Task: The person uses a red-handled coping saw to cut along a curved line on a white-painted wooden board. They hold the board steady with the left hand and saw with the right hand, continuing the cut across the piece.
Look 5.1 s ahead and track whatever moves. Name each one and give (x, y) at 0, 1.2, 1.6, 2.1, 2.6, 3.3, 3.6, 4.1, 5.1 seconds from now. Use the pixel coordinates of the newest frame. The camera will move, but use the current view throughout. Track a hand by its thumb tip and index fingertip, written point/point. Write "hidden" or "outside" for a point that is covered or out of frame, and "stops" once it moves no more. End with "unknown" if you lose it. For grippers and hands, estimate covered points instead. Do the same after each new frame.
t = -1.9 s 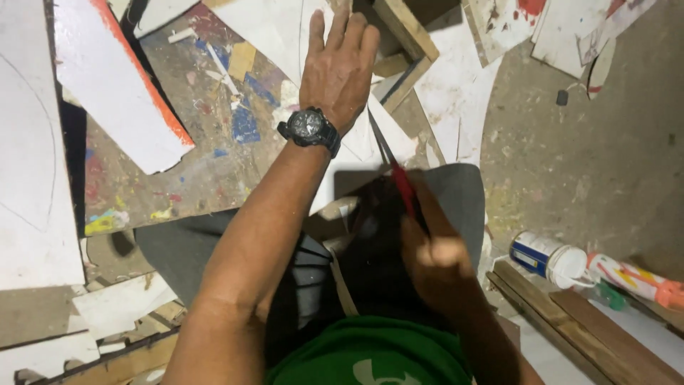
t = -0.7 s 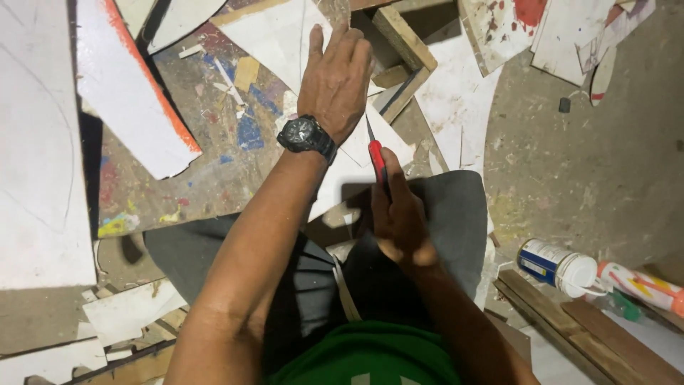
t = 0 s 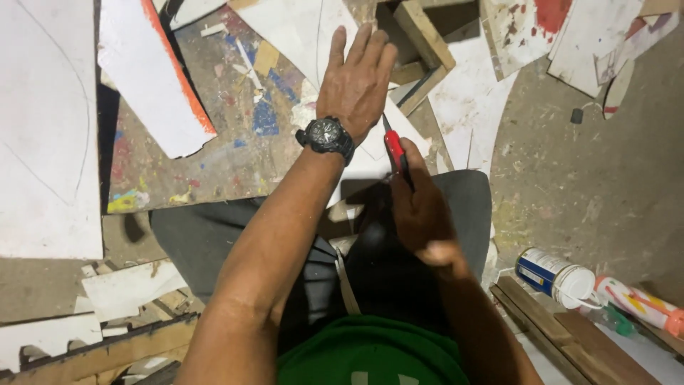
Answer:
red-handled saw: (393, 144) (421, 204) (396, 146) (397, 143) (413, 185) (411, 173) (406, 175) (412, 189) (395, 145)
right hand: (398, 176)/(404, 139) (428, 260)/(427, 251) (397, 176)/(404, 138) (403, 164)/(403, 133) (420, 249)/(418, 203) (411, 220)/(417, 194) (416, 212)/(419, 174) (426, 254)/(422, 234) (397, 174)/(405, 138)

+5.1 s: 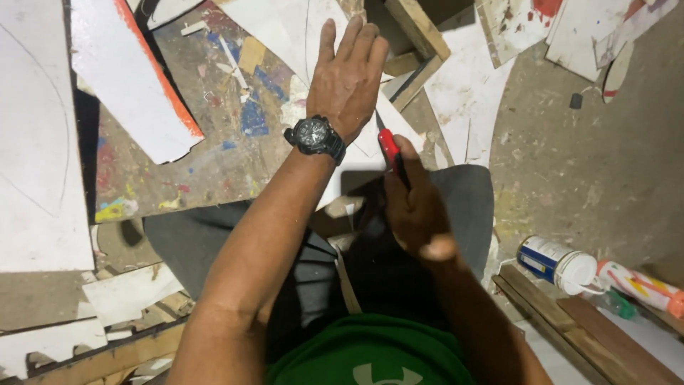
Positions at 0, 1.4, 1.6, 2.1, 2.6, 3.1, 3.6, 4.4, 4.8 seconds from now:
red-handled saw: (388, 143) (398, 169) (413, 204) (390, 158) (385, 149) (408, 195) (387, 146) (407, 191) (387, 150)
right hand: (391, 173)/(399, 136) (403, 209)/(406, 163) (424, 265)/(418, 231) (393, 190)/(396, 150) (385, 182)/(395, 141) (420, 255)/(416, 258) (389, 178)/(398, 139) (419, 243)/(420, 196) (391, 183)/(397, 142)

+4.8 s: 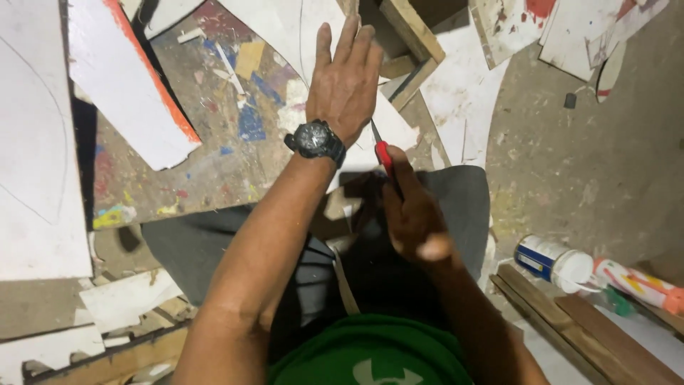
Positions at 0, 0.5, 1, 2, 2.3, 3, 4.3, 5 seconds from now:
red-handled saw: (383, 153) (401, 186) (383, 153) (389, 173) (398, 190) (389, 170) (408, 214) (382, 157)
left hand: (357, 67)/(374, 53) (354, 68)/(372, 54) (361, 67)/(373, 51) (387, 79)/(381, 74) (383, 74)/(381, 68) (369, 73)/(379, 68) (355, 71)/(378, 67) (354, 72)/(380, 66)
right hand: (388, 186)/(392, 145) (408, 236)/(414, 189) (383, 183)/(389, 144) (392, 214)/(402, 168) (405, 240)/(412, 192) (397, 212)/(396, 165) (421, 265)/(424, 219) (386, 192)/(393, 151)

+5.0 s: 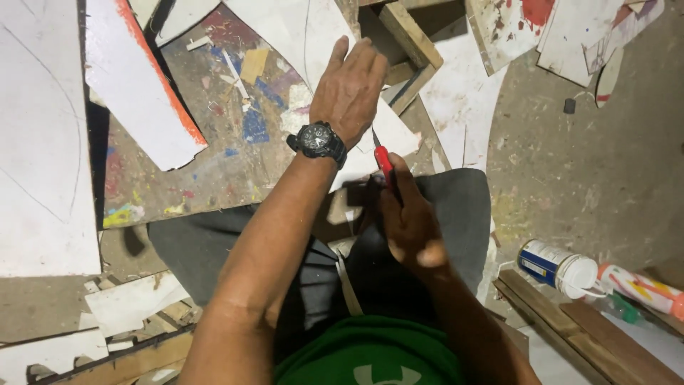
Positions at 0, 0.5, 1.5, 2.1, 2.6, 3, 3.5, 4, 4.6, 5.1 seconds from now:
red-handled saw: (383, 158) (381, 163) (381, 160) (389, 187) (386, 176) (403, 213) (383, 165) (404, 218) (415, 243) (390, 184)
white board with curved pencil line: (316, 65) (310, 49) (319, 68) stops
left hand: (356, 78)/(380, 72) (344, 74)/(362, 66) (342, 114)/(360, 74) stops
right hand: (387, 192)/(394, 153) (378, 195)/(387, 158) (382, 190)/(392, 151) (391, 228)/(398, 184) (386, 201)/(393, 165) (413, 266)/(409, 261) (383, 195)/(392, 154) (412, 270)/(419, 220) (423, 300)/(427, 249) (390, 214)/(396, 176)

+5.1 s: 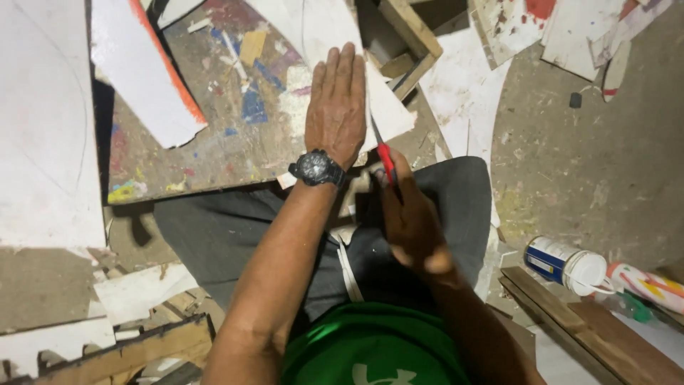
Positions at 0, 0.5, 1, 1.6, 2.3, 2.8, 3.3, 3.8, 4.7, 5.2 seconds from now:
red-handled saw: (385, 156) (385, 155) (379, 148) (400, 187) (388, 162) (380, 155) (377, 152) (390, 176) (382, 155) (384, 163)
right hand: (385, 186)/(391, 149) (387, 179)/(388, 144) (380, 174)/(386, 142) (415, 248)/(409, 233) (392, 191)/(389, 152) (381, 186)/(391, 150) (376, 179)/(383, 145) (400, 214)/(394, 173) (384, 181)/(383, 145) (384, 185)/(384, 153)

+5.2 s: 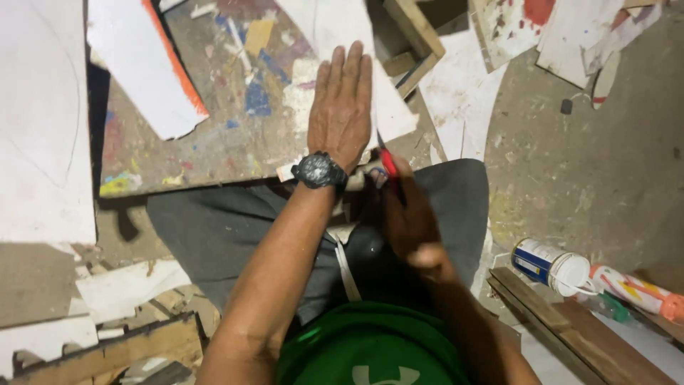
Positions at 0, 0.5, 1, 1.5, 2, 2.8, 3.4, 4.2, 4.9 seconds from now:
red-handled saw: (388, 161) (403, 201) (391, 169) (396, 196) (391, 163) (434, 145) (578, 119) (436, 146) (423, 152)
white board with curved pencil line: (328, 46) (323, 43) (331, 41) (330, 42) (326, 42) (384, 89) (377, 126) (300, 132) (297, 127)
left hand: (339, 101)/(365, 54) (342, 94)/(362, 54) (339, 98)/(366, 55) (337, 97)/(362, 53) (339, 90)/(351, 57) (372, 121)/(376, 92) (371, 106)/(348, 100) (378, 95)/(371, 89) (374, 96)/(372, 94)
right hand: (389, 184)/(388, 152) (412, 263)/(411, 253) (393, 199)/(395, 159) (399, 236)/(410, 193) (388, 189)/(398, 156) (425, 170)/(425, 158) (549, 162)/(572, 120) (433, 189)/(444, 146) (424, 194)/(431, 158)

